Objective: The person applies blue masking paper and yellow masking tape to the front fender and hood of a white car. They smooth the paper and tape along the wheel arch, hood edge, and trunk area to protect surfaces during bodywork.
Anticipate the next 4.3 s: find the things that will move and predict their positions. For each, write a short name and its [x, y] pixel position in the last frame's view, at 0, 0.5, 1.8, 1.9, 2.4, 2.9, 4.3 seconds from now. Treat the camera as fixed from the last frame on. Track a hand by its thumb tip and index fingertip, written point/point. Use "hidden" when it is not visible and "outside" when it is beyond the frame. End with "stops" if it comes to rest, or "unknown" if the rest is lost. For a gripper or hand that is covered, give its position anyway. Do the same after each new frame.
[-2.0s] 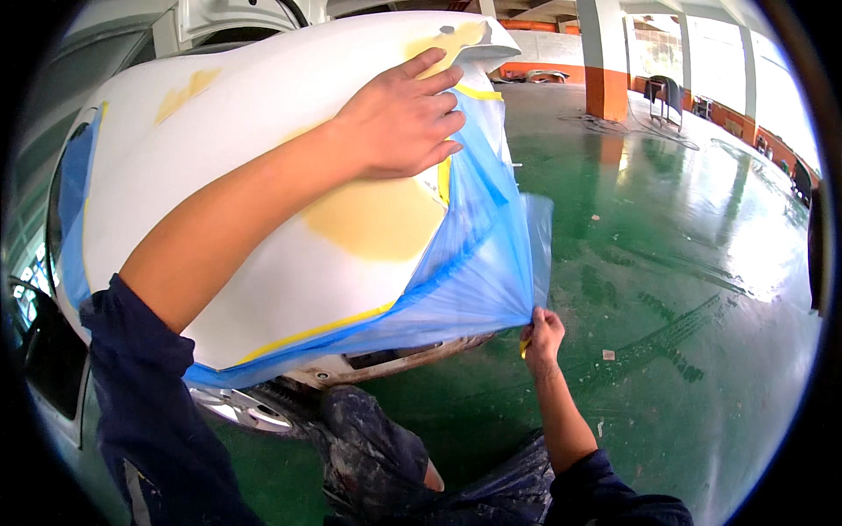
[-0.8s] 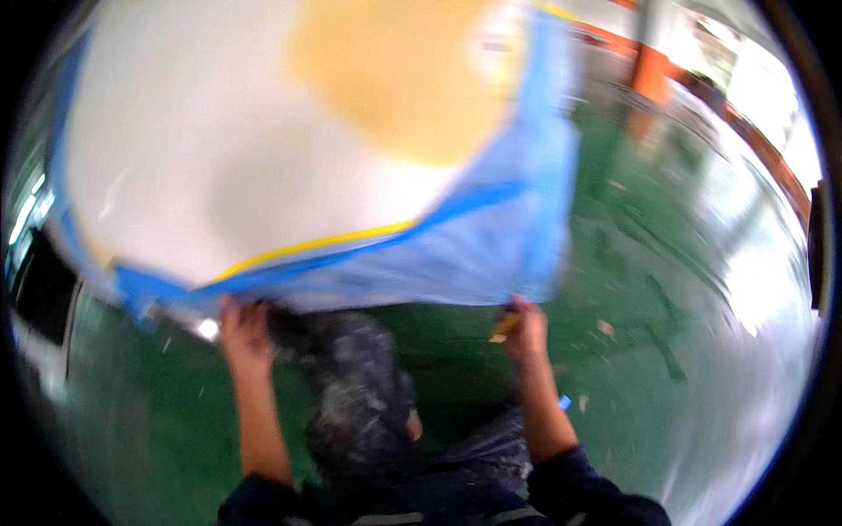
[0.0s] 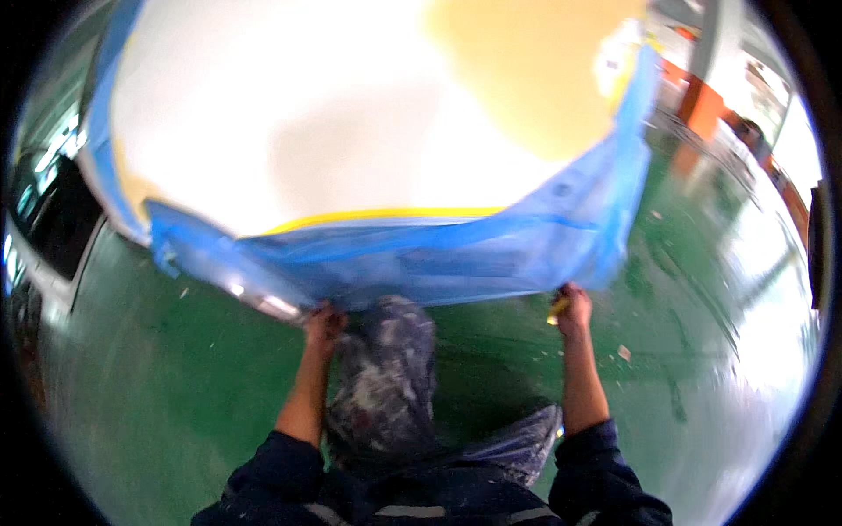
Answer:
yellow masking tape roll: [556, 310] [597, 275] [674, 192] [659, 181] [668, 169] [660, 50] [666, 115]
large blue plastic masking sheet: [467, 256] [500, 188] [522, 193] [516, 192] [521, 189] [562, 210] [581, 218]
left hand: [328, 298]/[329, 300] [374, 258]/[372, 260] [309, 352]/[307, 344] [311, 362]/[309, 353] [326, 368]/[316, 356] [333, 366]/[320, 344] [661, 25]/[670, 20]
right hand: [570, 283]/[566, 284] [576, 241]/[572, 245] [662, 150]/[657, 152] [646, 141]/[641, 146] [648, 133]/[652, 129] [620, 48]/[607, 16] [635, 116]/[651, 68]

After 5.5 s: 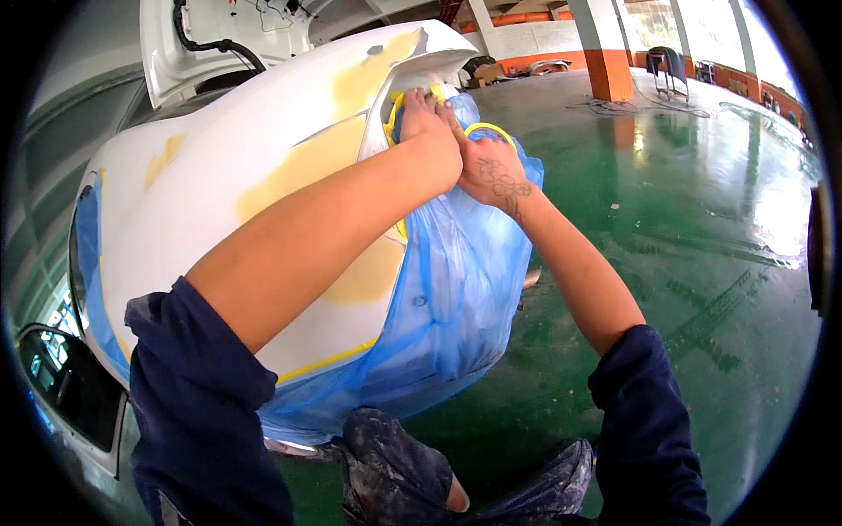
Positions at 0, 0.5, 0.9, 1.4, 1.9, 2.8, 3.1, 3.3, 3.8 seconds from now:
yellow masking tape roll: [489, 139] [486, 136] [495, 136] [507, 136] [521, 162] [544, 208] [578, 311] [577, 363] [538, 207]
large blue plastic masking sheet: [454, 302] [454, 302] [452, 303] [452, 300] [452, 302] [446, 296] [444, 302] [449, 301] [438, 295]
short strip of yellow tape: [435, 92] [445, 106] [454, 119] [452, 120] [448, 128] [450, 115] stops
left hand: [427, 148]/[434, 98] [423, 127]/[432, 88] [418, 126]/[433, 88] [408, 129]/[435, 89] [424, 160]/[445, 104] [427, 178]/[450, 125] [452, 205]/[456, 151] [462, 199]/[463, 146] [465, 134]/[450, 97]
right hand: [451, 159]/[448, 107] [453, 153]/[450, 105] [460, 130]/[475, 131] [472, 136]/[479, 137] [468, 146]/[476, 151] [526, 212]/[532, 181] [561, 318]/[568, 289] [561, 361]/[565, 337] [508, 198]/[517, 178]

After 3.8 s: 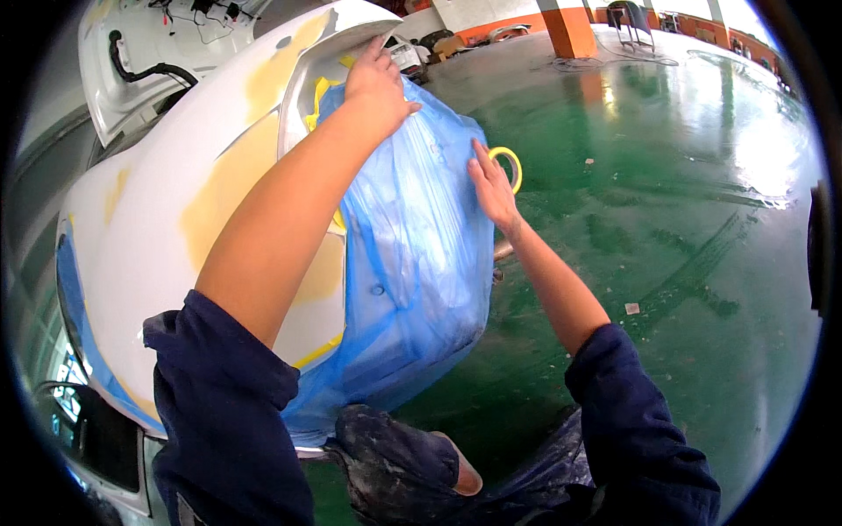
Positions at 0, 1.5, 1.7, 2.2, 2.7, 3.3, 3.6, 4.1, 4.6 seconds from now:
yellow masking tape roll: [503, 171] [483, 145] [520, 129] [576, 174] [425, 334] [530, 278] [532, 350] [412, 434] [402, 422]
large blue plastic masking sheet: [414, 276] [413, 283] [418, 334] [418, 334] [418, 334] [418, 334] [388, 348] [359, 370] [331, 361]
left hand: [412, 108]/[391, 72] [410, 98]/[408, 77] [440, 205]/[461, 163] [382, 474]/[360, 449] [365, 424]/[324, 391] [371, 385]/[342, 356] [284, 410]/[257, 405] [243, 433]/[254, 432] [292, 443]/[294, 440]
right hand: [470, 167]/[477, 145] [453, 157]/[435, 130] [475, 141]/[457, 113] [538, 171]/[531, 146] [391, 335]/[370, 293] [455, 274]/[441, 223] [491, 363]/[481, 337] [392, 420]/[394, 424] [404, 406]/[404, 405]

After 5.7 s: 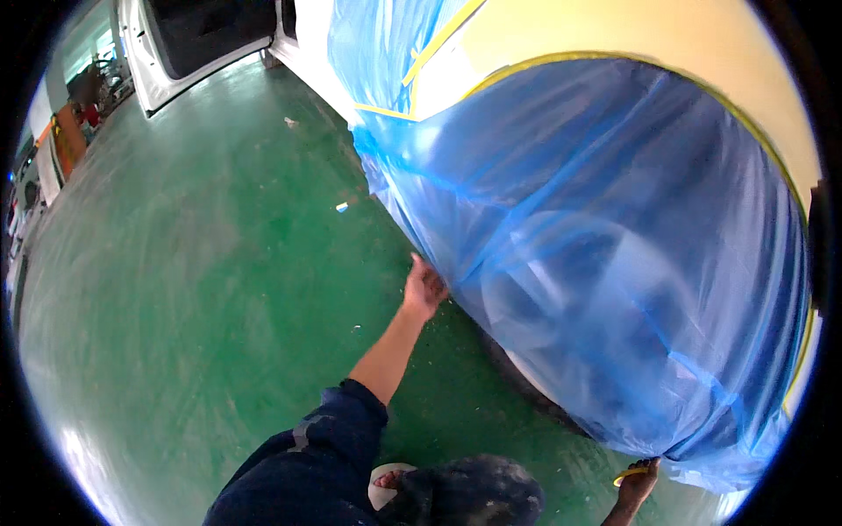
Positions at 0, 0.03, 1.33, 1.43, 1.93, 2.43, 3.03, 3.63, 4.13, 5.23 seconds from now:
yellow masking tape roll: [631, 473] [631, 475] [614, 471] [612, 472] [625, 464] [629, 488] [594, 488] [546, 494] outside hidden
large blue plastic masking sheet: [612, 263] [610, 265] [613, 308] [616, 311] [627, 319] [660, 328] [599, 276] [682, 378] stops
left hand: [417, 255]/[437, 262] [405, 245]/[432, 250] [431, 265]/[434, 270] [427, 259]/[430, 268] [440, 256]/[442, 258] [403, 211]/[415, 206] [465, 209]/[480, 219] [433, 264]/[434, 254] [473, 354]/[477, 317] unknown
right hand: [659, 459]/[651, 462] [659, 461]/[651, 463] [640, 457]/[637, 455] [637, 457]/[634, 457] [647, 447]/[645, 446] [625, 468]/[621, 466] [572, 485]/[570, 483] [510, 501]/[512, 501] outside outside

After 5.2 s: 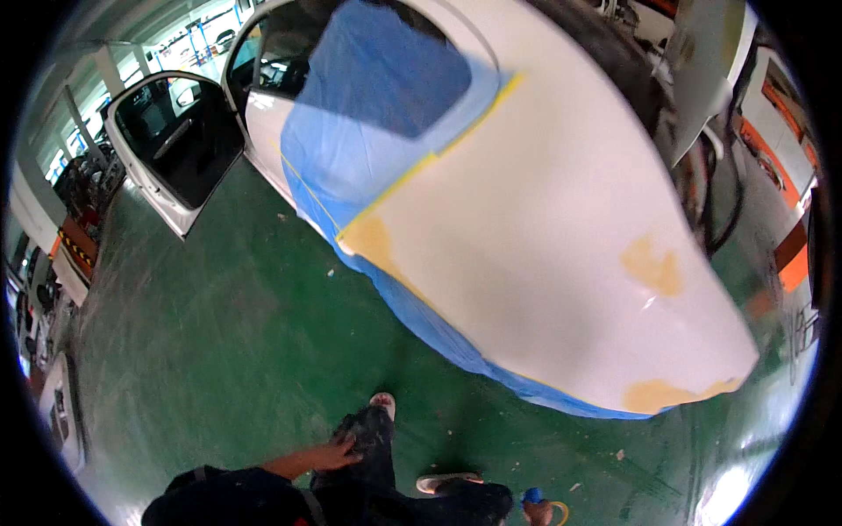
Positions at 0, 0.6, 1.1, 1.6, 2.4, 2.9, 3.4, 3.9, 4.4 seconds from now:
yellow masking tape roll: [556, 513] [435, 498] [436, 470] [485, 493] [523, 446] [538, 489] [607, 519] [613, 497] [612, 402]
blue masking film roll: [533, 497] [382, 498] [339, 463] [399, 490] [444, 413] [486, 467] outside [583, 515] [565, 423]
left hand: [362, 458]/[357, 440] [396, 502]/[415, 467] [361, 441]/[372, 431] [496, 166]/[497, 115] [556, 235]/[574, 177] [532, 431]/[548, 408] [658, 329]/[673, 270] [562, 439]/[567, 405] [514, 398]/[521, 373]
right hand: [527, 497]/[535, 504] [434, 484]/[421, 469] [390, 466]/[393, 467] [441, 487]/[440, 493] [466, 432]/[472, 430] [478, 482]/[492, 478] outside [569, 521]/[561, 519] [559, 428]/[562, 409]

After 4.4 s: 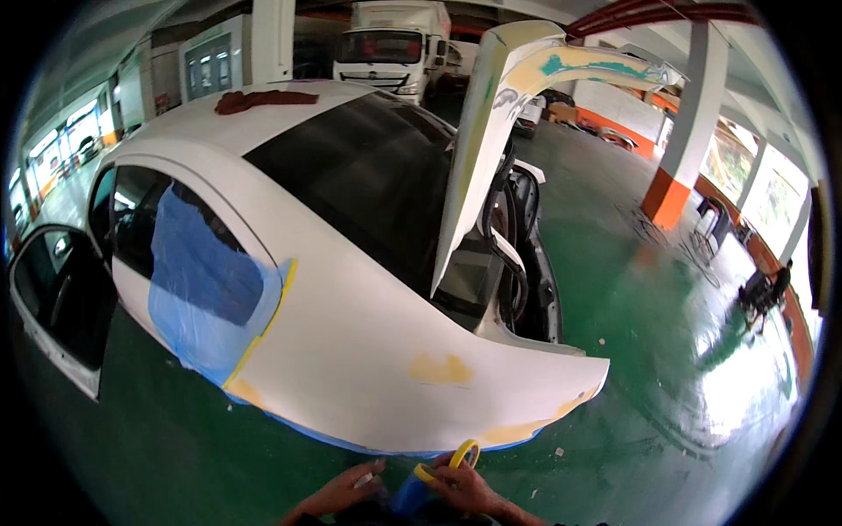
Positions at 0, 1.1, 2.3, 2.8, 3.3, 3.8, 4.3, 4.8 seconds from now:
yellow masking tape roll: [464, 458] [594, 327] [460, 241] [471, 232] [489, 184] [510, 170] [517, 128] [563, 153]
blue masking film roll: [413, 489] [559, 358] [443, 266] [465, 269] [475, 222] [488, 201] [484, 157] [516, 155]
left hand: [382, 480]/[384, 462] [504, 369]/[495, 366] [405, 289]/[401, 299] [413, 278]/[411, 286] [413, 272]/[406, 285] [426, 218]/[417, 226] [431, 173]/[413, 179] [437, 170]/[394, 145]
right hand: [430, 486]/[427, 474] [553, 366]/[560, 352] [441, 254]/[442, 245] [456, 245]/[450, 231] [462, 191]/[460, 173] [481, 177]/[480, 155] [474, 153]/[486, 123] [502, 161]/[518, 144]

